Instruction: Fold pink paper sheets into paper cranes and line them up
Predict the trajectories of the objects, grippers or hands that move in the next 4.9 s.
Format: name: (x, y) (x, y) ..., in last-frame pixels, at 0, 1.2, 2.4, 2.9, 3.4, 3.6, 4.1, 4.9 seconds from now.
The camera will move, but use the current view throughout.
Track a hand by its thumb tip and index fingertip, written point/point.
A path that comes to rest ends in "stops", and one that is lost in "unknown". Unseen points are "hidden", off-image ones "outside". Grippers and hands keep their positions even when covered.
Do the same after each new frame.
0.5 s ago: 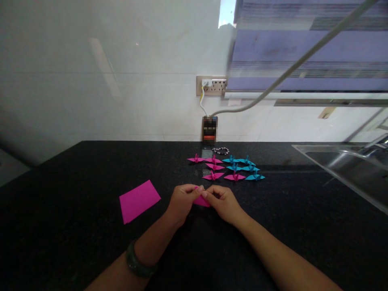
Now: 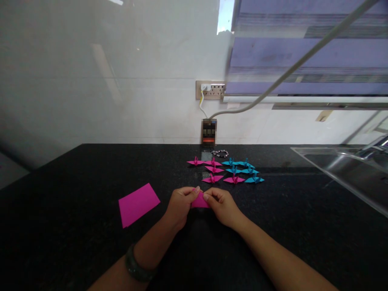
partly folded pink origami paper: (200, 200) (200, 198) (205, 197) (206, 195) (206, 196) (197, 186) (200, 191) (201, 189)
right hand: (205, 196)/(204, 202) (206, 194)/(204, 201) (209, 192)/(209, 199) (207, 193)/(206, 194) (209, 196)/(206, 191) (209, 204)/(203, 187) (208, 201)/(201, 197) (208, 200)/(201, 197)

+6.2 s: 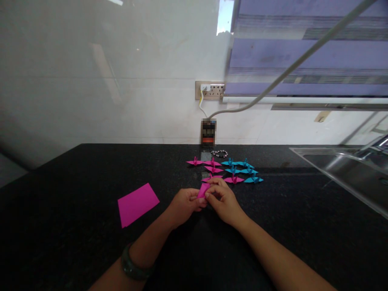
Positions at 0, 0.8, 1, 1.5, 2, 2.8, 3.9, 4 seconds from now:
partly folded pink origami paper: (203, 190) (203, 189) (203, 190) (204, 200) (205, 192) (203, 195) stops
left hand: (208, 200)/(210, 197) (201, 190)/(201, 191) (199, 187)/(200, 189) (203, 190)/(202, 196) (203, 189)/(209, 191) (204, 192)/(207, 190) (200, 187)/(207, 191) (200, 188)/(207, 192)

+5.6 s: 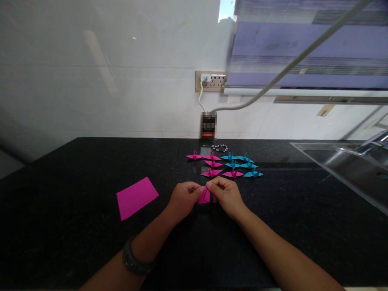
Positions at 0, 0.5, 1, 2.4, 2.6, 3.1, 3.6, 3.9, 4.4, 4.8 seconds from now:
partly folded pink origami paper: (205, 196) (208, 189) (206, 188) (205, 200) (204, 200) (207, 193) (205, 187) (202, 183) (200, 190) (200, 194)
left hand: (205, 188)/(206, 192) (202, 183)/(207, 186) (203, 187)/(205, 184) (206, 193)/(206, 197) (206, 192)/(206, 197) (205, 190)/(204, 195) (204, 186)/(204, 189) (199, 181)/(202, 185) (203, 186)/(204, 188) (199, 182)/(200, 184)
right hand: (208, 184)/(208, 188) (214, 178)/(214, 184) (214, 178)/(214, 184) (207, 187)/(208, 192) (206, 187)/(208, 192) (211, 182)/(211, 186) (210, 181)/(208, 186) (206, 185)/(206, 190) (204, 191)/(205, 197) (203, 193)/(204, 197)

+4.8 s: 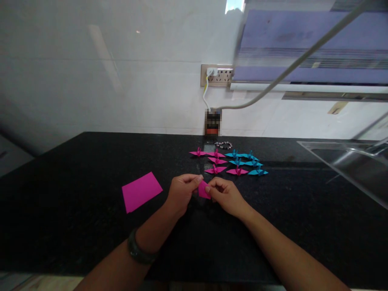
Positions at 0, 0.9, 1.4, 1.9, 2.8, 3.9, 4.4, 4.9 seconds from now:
partly folded pink origami paper: (204, 190) (214, 175) (209, 184) (210, 187) stops
left hand: (203, 178)/(204, 180) (209, 182)/(207, 184) (208, 182)/(207, 181) (209, 184)/(207, 179) (209, 184)/(206, 180) (208, 183)/(208, 183) (208, 183)/(208, 185) (210, 188)/(210, 196)
right hand: (207, 189)/(208, 193) (214, 178)/(214, 183) (212, 182)/(213, 182) (212, 183)/(212, 180) (212, 185)/(211, 182) (211, 184)/(210, 186) (211, 184)/(211, 187) (209, 184)/(211, 189)

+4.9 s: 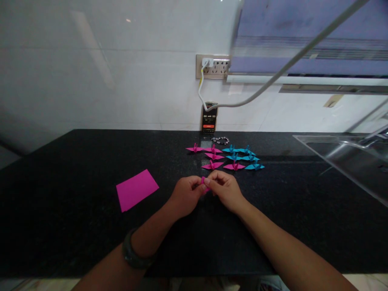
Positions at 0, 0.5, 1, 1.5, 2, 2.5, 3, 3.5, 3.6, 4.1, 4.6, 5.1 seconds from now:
partly folded pink origami paper: (204, 185) (206, 178) (204, 181) (205, 180) (206, 182) (206, 185) (207, 183) (205, 183) (205, 184) (205, 185) (206, 173) (202, 181)
left hand: (207, 184)/(207, 192) (204, 176)/(205, 190) (204, 174)/(209, 185) (208, 181)/(208, 181) (206, 179)/(205, 176) (206, 182)/(204, 177) (203, 176)/(206, 180) (205, 180)/(205, 180) (205, 180)/(205, 181) (204, 177)/(205, 182) (208, 183)/(206, 180) (200, 174)/(200, 175)
right hand: (206, 181)/(208, 185) (211, 176)/(205, 171) (207, 181)/(205, 179) (208, 177)/(208, 174) (208, 179)/(208, 178) (208, 181)/(208, 178) (211, 180)/(209, 179) (208, 180)/(206, 181) (207, 180)/(207, 182) (208, 179)/(209, 185) (211, 174)/(208, 173) (204, 185)/(201, 174)

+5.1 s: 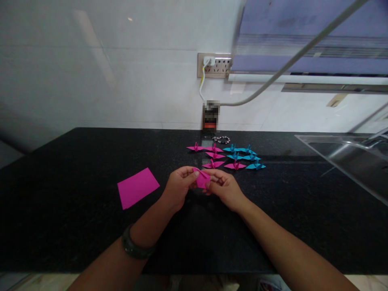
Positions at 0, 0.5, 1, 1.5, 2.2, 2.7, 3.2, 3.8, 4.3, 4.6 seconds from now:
partly folded pink origami paper: (202, 179) (204, 177) (203, 172) (203, 171) (206, 178) (206, 178) (208, 178) (212, 180) (211, 181) (208, 184)
left hand: (200, 173)/(201, 173) (207, 179)/(207, 171) (201, 173)/(203, 174) (202, 173)/(205, 172) (202, 173)/(205, 176) (202, 173)/(205, 177) (207, 180)/(209, 174) (209, 181)/(208, 182) (210, 182)/(207, 179) (209, 183)/(206, 182)
right hand: (205, 184)/(201, 173) (209, 175)/(208, 177) (212, 173)/(212, 176) (213, 174)/(214, 169) (212, 174)/(209, 177) (213, 174)/(208, 177) (212, 179)/(206, 171) (209, 178)/(207, 173) (207, 178)/(206, 176) (205, 183)/(204, 178)

